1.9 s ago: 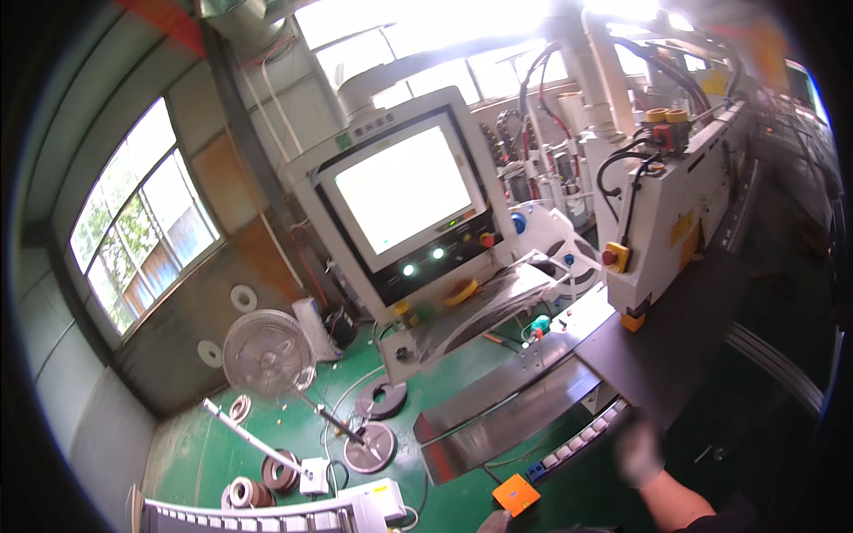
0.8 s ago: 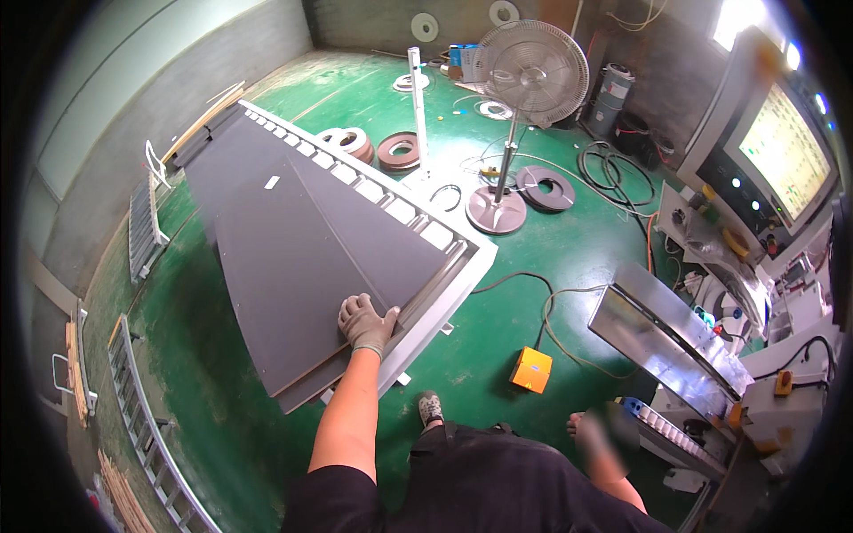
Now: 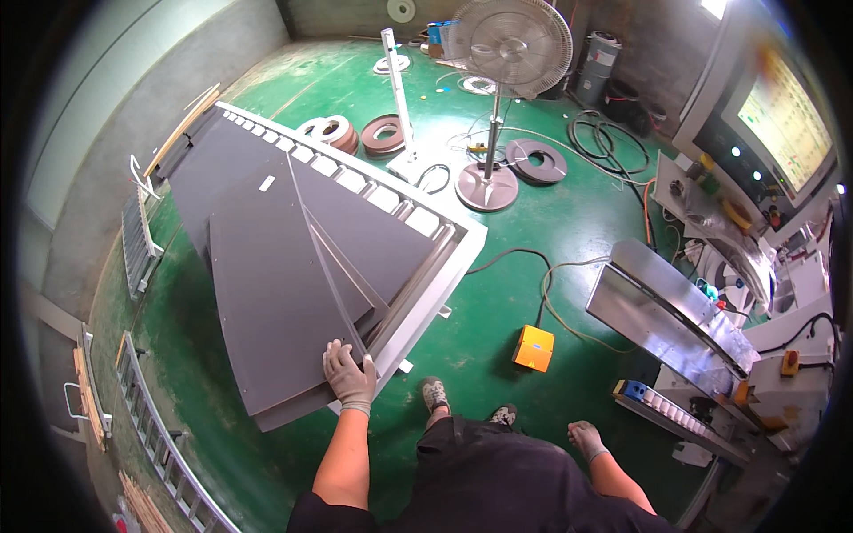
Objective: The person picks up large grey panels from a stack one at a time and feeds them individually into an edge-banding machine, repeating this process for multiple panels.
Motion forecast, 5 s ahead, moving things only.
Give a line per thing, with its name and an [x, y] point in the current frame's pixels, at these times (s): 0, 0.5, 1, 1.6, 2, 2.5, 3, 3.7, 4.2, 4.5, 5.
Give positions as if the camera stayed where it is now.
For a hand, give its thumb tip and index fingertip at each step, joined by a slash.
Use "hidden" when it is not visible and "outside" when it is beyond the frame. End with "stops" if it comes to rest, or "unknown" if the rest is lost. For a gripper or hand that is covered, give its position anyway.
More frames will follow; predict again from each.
large grey panel with white label: [277, 280] [278, 288] [264, 274] [278, 278] [302, 309] [311, 349] [343, 324] [567, 357] [634, 381] [646, 373] [690, 399]
left hand: [366, 359]/[347, 347] [252, 410]/[256, 414] [315, 387]/[311, 392] [303, 396]/[309, 392] [379, 414]/[397, 406] [281, 472]/[295, 466] [224, 428]/[243, 434] [355, 277]/[365, 291] [413, 272]/[419, 284] [435, 285]/[436, 294] [523, 341]/[515, 352]
right hand: [570, 425]/[567, 428] [519, 376]/[521, 374] [401, 284]/[412, 283] [431, 279]/[435, 289] [428, 397]/[437, 402] [458, 276]/[464, 255] [494, 295]/[506, 311] [646, 470]/[624, 470] [650, 481]/[641, 474] [602, 430]/[577, 426] [645, 454]/[640, 439]

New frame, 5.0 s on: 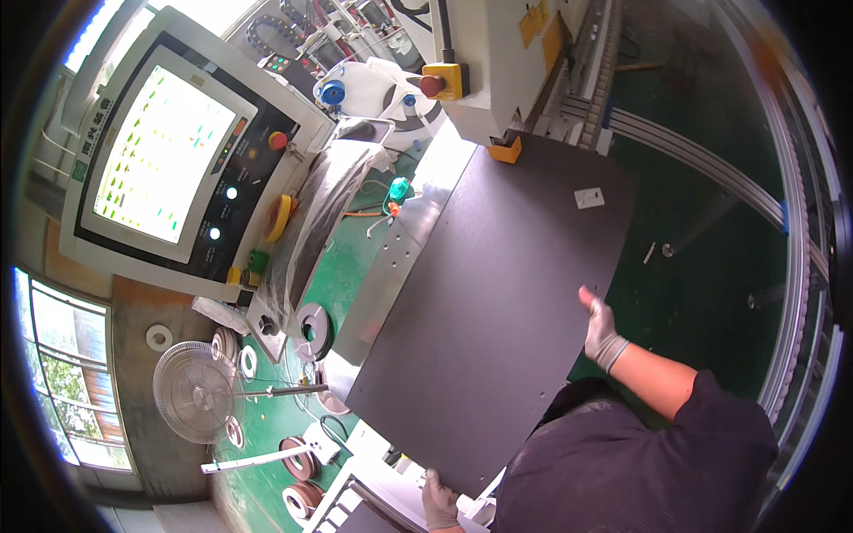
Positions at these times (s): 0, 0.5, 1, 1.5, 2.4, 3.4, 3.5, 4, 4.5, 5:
large grey panel with white label: [490, 300] [513, 280] [528, 228] [552, 179] hidden hidden hidden hidden hidden hidden
large grey panel with white label: outside outside outside outside outside [436, 467] [424, 462] [458, 378] [475, 343] [482, 330]
left hand: [427, 471]/[444, 463] [483, 411]/[498, 411] outside/[472, 525] outside outside outside outside [357, 516]/[370, 505] [365, 485]/[378, 477] [402, 496]/[418, 483]
right hand: [581, 291]/[563, 294] [619, 212]/[593, 219] [597, 256]/[571, 266] [550, 297]/[556, 326] [408, 498]/[417, 493] [436, 392]/[450, 385] [446, 381]/[460, 376] [578, 296]/[588, 305] [636, 230]/[627, 233] [532, 380]/[518, 386]

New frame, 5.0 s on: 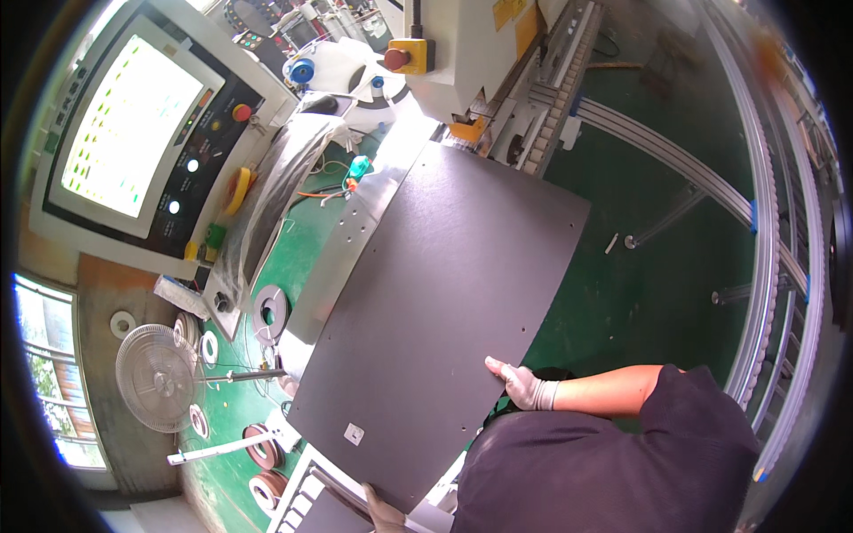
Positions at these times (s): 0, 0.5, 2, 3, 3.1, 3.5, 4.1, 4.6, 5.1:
large grey panel with white label: [440, 313] [453, 282] [519, 148] hidden hidden hidden hidden hidden hidden
large grey panel with white label: outside outside outside outside outside outside outside [412, 523] [424, 476]
left hand: [364, 482]/[379, 468] [392, 461]/[408, 450] [403, 336]/[366, 308] outside outside outside [433, 530]/[440, 521] outside [474, 532]/[466, 520]
right hand: [489, 362]/[476, 368] [533, 297]/[518, 304] [586, 190]/[569, 199] [410, 379]/[417, 385] [417, 386]/[427, 389] [414, 437]/[422, 437] [403, 497]/[412, 493] [423, 449]/[431, 450] [471, 357]/[486, 365]

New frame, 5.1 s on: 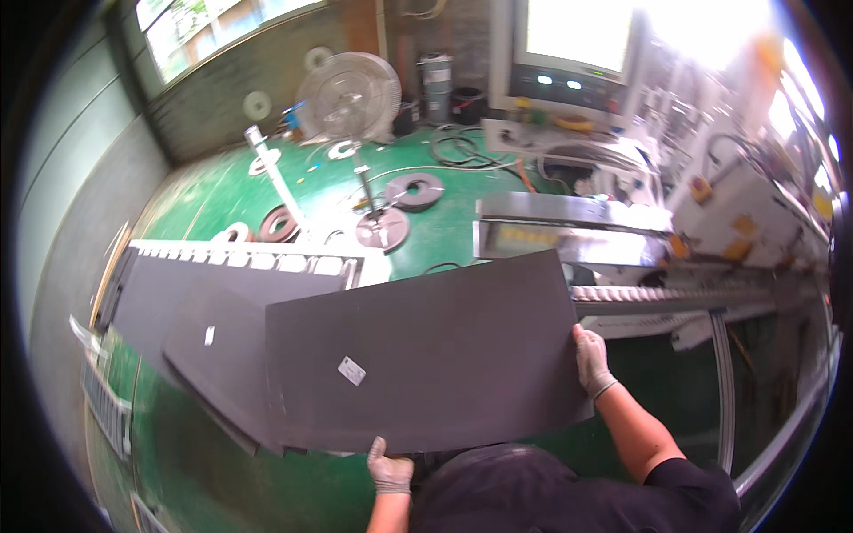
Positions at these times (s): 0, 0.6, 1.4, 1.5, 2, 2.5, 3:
large grey panel with white label: [426, 360] [635, 340] [648, 274] [646, 268] [659, 257] [683, 273] [715, 257]
left hand: [379, 437]/[385, 423] [518, 374]/[524, 376] [544, 248]/[543, 241] [547, 247]/[547, 234] [551, 262]/[555, 242] [584, 265]/[587, 245] [633, 257]/[630, 238]
right hand: [578, 328]/[573, 345] [647, 486]/[635, 477] [579, 521]/[568, 525] [584, 521]/[573, 525] [607, 507]/[589, 512] [641, 505]/[623, 512] [685, 484]/[668, 489]

